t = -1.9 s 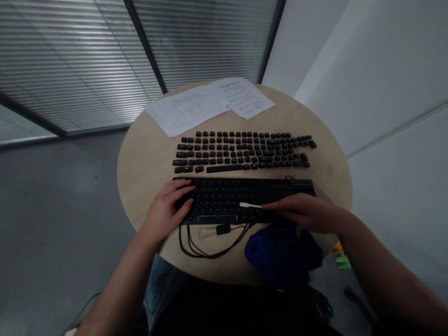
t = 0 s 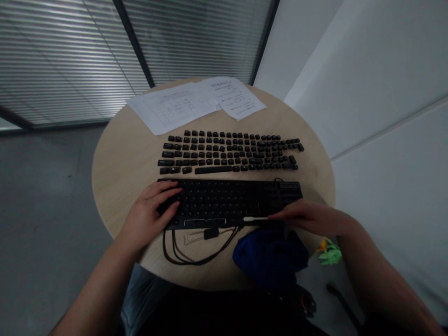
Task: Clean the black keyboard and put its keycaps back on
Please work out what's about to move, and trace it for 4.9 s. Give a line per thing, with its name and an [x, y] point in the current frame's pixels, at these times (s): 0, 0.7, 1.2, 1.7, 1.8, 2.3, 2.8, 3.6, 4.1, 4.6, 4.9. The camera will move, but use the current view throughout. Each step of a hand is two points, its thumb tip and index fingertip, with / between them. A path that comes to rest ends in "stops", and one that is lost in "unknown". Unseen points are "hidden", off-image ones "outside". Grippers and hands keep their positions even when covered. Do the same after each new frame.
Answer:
white toothbrush: [269, 218] [271, 199] [278, 214] [283, 196] [283, 203] [286, 224] [292, 213] [298, 194] [306, 201] [291, 193] [289, 206]
right hand: [282, 216]/[263, 214] [287, 207]/[270, 201] [290, 214]/[273, 210] [296, 207]/[279, 200] [297, 211]/[280, 205] [298, 228]/[281, 222] [308, 221]/[290, 213] [309, 204]/[294, 194] [318, 213]/[301, 205] [305, 202]/[289, 192] [300, 209]/[284, 202]

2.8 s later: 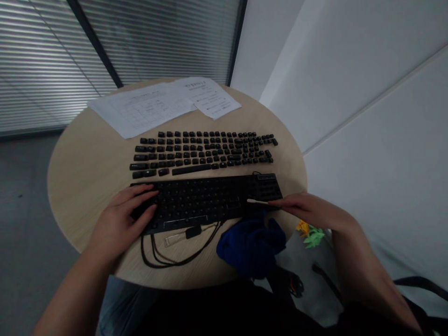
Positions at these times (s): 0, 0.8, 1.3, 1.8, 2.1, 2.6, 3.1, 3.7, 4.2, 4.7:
white toothbrush: [269, 203] [273, 186] [280, 191] [267, 185] [266, 198] [280, 189] [289, 193] [291, 191] [296, 198] [299, 182]
right hand: [283, 209]/[267, 204] [283, 193]/[270, 186] [291, 201]/[277, 195] [279, 192]/[265, 184] [276, 199]/[262, 195] [288, 194]/[275, 189] [302, 202]/[288, 197] [303, 199]/[291, 195] [307, 203]/[295, 201] [305, 185]/[294, 182]

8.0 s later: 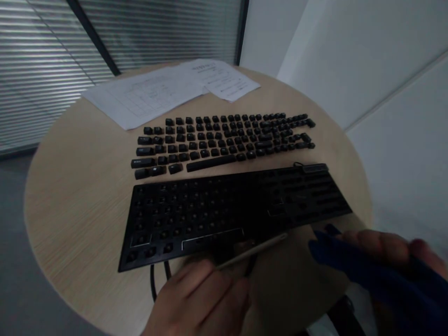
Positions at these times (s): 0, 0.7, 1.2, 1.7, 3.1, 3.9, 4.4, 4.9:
white toothbrush: [234, 259] [238, 266] [241, 271] stops
blue cloth: [389, 280] outside outside hidden [267, 184] [320, 210] [247, 203] [275, 202]
left hand: [243, 290]/[250, 291] outside unknown

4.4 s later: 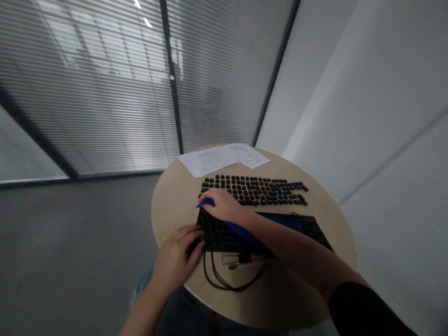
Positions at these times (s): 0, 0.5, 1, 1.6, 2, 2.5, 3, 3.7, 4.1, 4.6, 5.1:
blue cloth: [262, 227] [278, 229] [278, 229] [279, 230] [258, 231] [255, 233] [250, 234] [260, 234] [263, 234] [265, 232] [272, 233]
left hand: [202, 242]/[205, 235] [202, 245]/[206, 237] [203, 245]/[207, 238] [201, 244]/[206, 239] [205, 246]/[206, 238] [215, 256]/[222, 238] [213, 255]/[220, 234] [212, 253]/[219, 234] stops
right hand: [205, 205]/[200, 205] [209, 212]/[209, 214] [210, 213]/[212, 218] [211, 214]/[214, 218] [223, 201]/[223, 206] [216, 211]/[213, 213] [210, 202]/[207, 203] [213, 207]/[211, 209] [217, 210]/[212, 211] [223, 208]/[219, 210] [238, 208]/[233, 211]

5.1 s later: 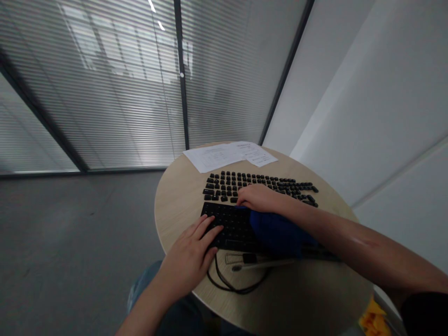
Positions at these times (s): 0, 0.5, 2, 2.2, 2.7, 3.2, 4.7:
blue cloth: [279, 232] [284, 233] [302, 227] [311, 224] [338, 226] [366, 247] [361, 243]
left hand: [214, 246]/[221, 227] [215, 245]/[221, 227] [216, 244]/[221, 223] [216, 245]/[220, 222] [216, 246]/[220, 222] [213, 245]/[219, 223] [219, 224]/[221, 210]
right hand: [243, 204]/[238, 208] [254, 207]/[247, 209] [305, 209]/[305, 213] [314, 210]/[315, 215] [349, 207]/[338, 209] [343, 205]/[338, 204] [348, 208]/[347, 209]

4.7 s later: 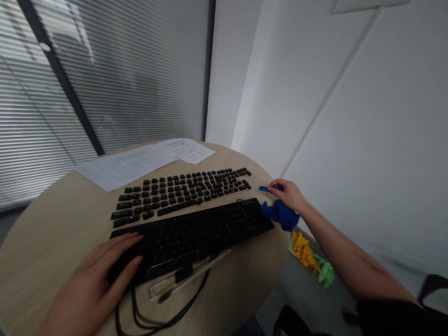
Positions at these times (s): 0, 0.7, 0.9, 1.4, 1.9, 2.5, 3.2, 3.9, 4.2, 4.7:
blue cloth: [281, 214] [284, 217] [281, 217] [289, 226] [285, 220] [283, 284] [289, 263] [284, 266] [286, 266] [283, 295]
left hand: [135, 263]/[139, 241] [152, 266]/[152, 238] [152, 266]/[151, 238] [154, 268]/[151, 240] [152, 266]/[150, 239] [153, 267]/[151, 240] [154, 265]/[152, 241] stops
right hand: [270, 189]/[270, 189] [268, 195]/[267, 194] [260, 197]/[261, 200] [267, 212]/[264, 213] [277, 230]/[273, 230] [260, 238]/[254, 238] [254, 227]/[250, 229] [241, 232]/[236, 236] [251, 230]/[246, 231] [245, 246]/[239, 248]

